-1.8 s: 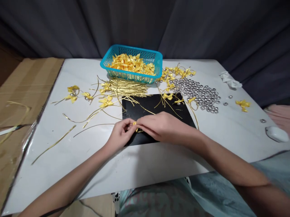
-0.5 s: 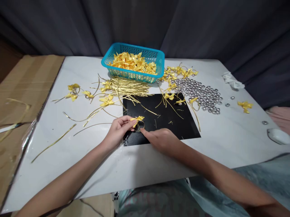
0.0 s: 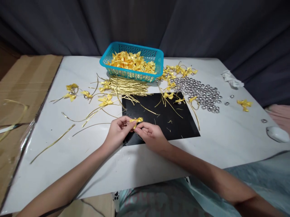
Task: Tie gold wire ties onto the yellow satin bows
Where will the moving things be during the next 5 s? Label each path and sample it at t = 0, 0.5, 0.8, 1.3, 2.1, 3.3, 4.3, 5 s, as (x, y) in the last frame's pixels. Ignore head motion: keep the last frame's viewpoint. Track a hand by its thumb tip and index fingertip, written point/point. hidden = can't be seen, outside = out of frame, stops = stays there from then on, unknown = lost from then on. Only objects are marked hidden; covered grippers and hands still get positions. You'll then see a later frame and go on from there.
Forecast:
gold wire tie: (135, 129) (139, 137) (139, 137) (139, 127) (139, 131) (139, 108) (151, 103) (151, 103)
right hand: (135, 129)/(135, 133) (136, 125)/(138, 131) (137, 124)/(135, 129) (140, 115)/(139, 114) (133, 115)/(134, 118) (158, 77)/(154, 71) (172, 65)/(171, 62) (170, 67)/(169, 70)

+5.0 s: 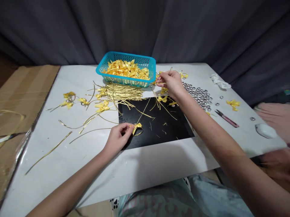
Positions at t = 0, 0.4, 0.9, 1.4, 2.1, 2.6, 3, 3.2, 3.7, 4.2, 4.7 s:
yellow satin bow with silver bell: (137, 127) (137, 127) (137, 128) (135, 125) (116, 130) (116, 130) (120, 132) stops
gold wire tie: (146, 107) (147, 108) (148, 109) (153, 109) (134, 143) (119, 139) (125, 148) (126, 143) (124, 137) (128, 137) hidden
left hand: (135, 126)/(135, 129) (136, 128)/(136, 128) (136, 130)/(135, 131) (135, 125)/(134, 124) (123, 125)/(118, 128) (125, 125)/(119, 128) (127, 126)/(121, 130) (126, 127)/(120, 129) (125, 126)/(120, 129) (126, 124)/(122, 129) (127, 124)/(122, 129)
right hand: (162, 73)/(161, 76) (164, 75)/(163, 78) (166, 76)/(164, 77) (187, 57)/(185, 62) (176, 151)/(174, 159) (129, 144)/(121, 142) (131, 130)/(133, 136) (130, 126)/(132, 131) (117, 133)/(123, 138) (117, 134)/(124, 135) (122, 132)/(124, 135)

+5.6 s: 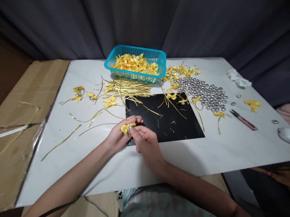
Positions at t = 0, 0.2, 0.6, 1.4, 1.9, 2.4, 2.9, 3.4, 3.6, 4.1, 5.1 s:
yellow satin bow with silver bell: (128, 128) (128, 127) (128, 128) (127, 124) (137, 117) (138, 118) (139, 118) (141, 118) (140, 119) (134, 114) (137, 117)
gold wire tie: hidden (132, 137) (138, 139) (149, 135) (178, 121) (173, 116) (145, 124) (156, 119) (157, 119) (141, 127) (136, 127)
left hand: (134, 121)/(131, 125) (134, 121)/(131, 124) (135, 122)/(131, 125) (132, 119)/(129, 122) (135, 116)/(134, 117) (138, 117)/(137, 117) (139, 119)/(137, 120) (139, 119)/(139, 119) (141, 120)/(140, 120) (134, 113)/(133, 114) (138, 117)/(137, 117)
right hand: (130, 127)/(129, 134) (138, 127)/(136, 135) (145, 134)/(137, 137) (173, 119)/(163, 122) (265, 93)/(251, 96) unknown

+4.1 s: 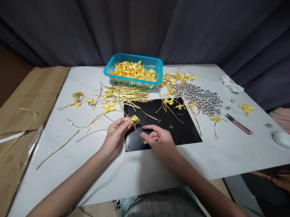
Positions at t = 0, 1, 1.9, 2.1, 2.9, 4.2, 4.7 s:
yellow satin bow with silver bell: (132, 120) (135, 123) (127, 115) (139, 118) (150, 110) (153, 113) (154, 114)
gold wire tie: (139, 133) (134, 132) (139, 129) (140, 132) (155, 118) (159, 118) (158, 129)
left hand: (132, 119)/(131, 120) (135, 123)/(135, 123) (128, 114)/(128, 115) (140, 118)/(138, 118) (152, 110)/(149, 110) (154, 113)/(152, 114) (154, 114)/(153, 115)
right hand: (141, 133)/(141, 130) (134, 131)/(134, 130) (147, 133)/(149, 135) (144, 124)/(145, 127) (159, 119)/(158, 121) (165, 116)/(165, 120) (158, 121)/(158, 126)

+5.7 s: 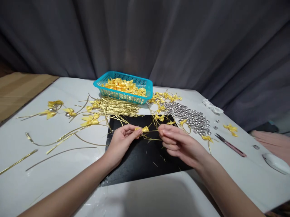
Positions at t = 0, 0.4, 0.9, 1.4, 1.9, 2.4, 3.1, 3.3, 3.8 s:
yellow satin bow with silver bell: (142, 130) (143, 130) (145, 136) (147, 136) (144, 132) (144, 131) (143, 130) (143, 130) (142, 133)
gold wire tie: (153, 138) (158, 137) (149, 141) (154, 131) (147, 145) (147, 145) (144, 141) (144, 141) (143, 144)
left hand: (144, 130)/(142, 131) (143, 130)/(142, 131) (148, 137)/(147, 138) (147, 136)/(147, 137) (146, 132)/(144, 132) (146, 131)/(145, 130) (144, 129)/(143, 128) (143, 129)/(143, 129) (145, 131)/(142, 132)
right hand: (161, 132)/(163, 136) (166, 139)/(171, 143) (151, 136)/(150, 139) (146, 122)/(148, 124) (151, 143)/(146, 142) (152, 140)/(150, 142) (153, 148)/(147, 147) (153, 150)/(147, 148) (154, 154)/(147, 151)

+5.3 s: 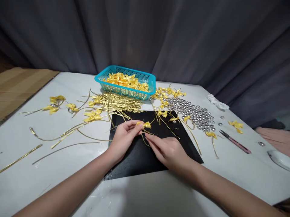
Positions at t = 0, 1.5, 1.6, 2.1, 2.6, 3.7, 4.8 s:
yellow satin bow with silver bell: (144, 125) (143, 125) (142, 125) stops
gold wire tie: (144, 139) (148, 137) (148, 137) (147, 137) (146, 135) (148, 132) (140, 113)
left hand: (147, 125)/(145, 124) (146, 125)/(145, 125) (145, 125)/(145, 126) (145, 124)/(144, 126) (144, 123)/(143, 125) (143, 123)/(143, 125) (141, 123)/(141, 125)
right hand: (150, 141)/(145, 137) (142, 121)/(145, 125) (140, 122)/(144, 125) (141, 122)/(143, 124) (138, 120)/(141, 121) (141, 115)/(142, 118) (138, 85)/(141, 95)

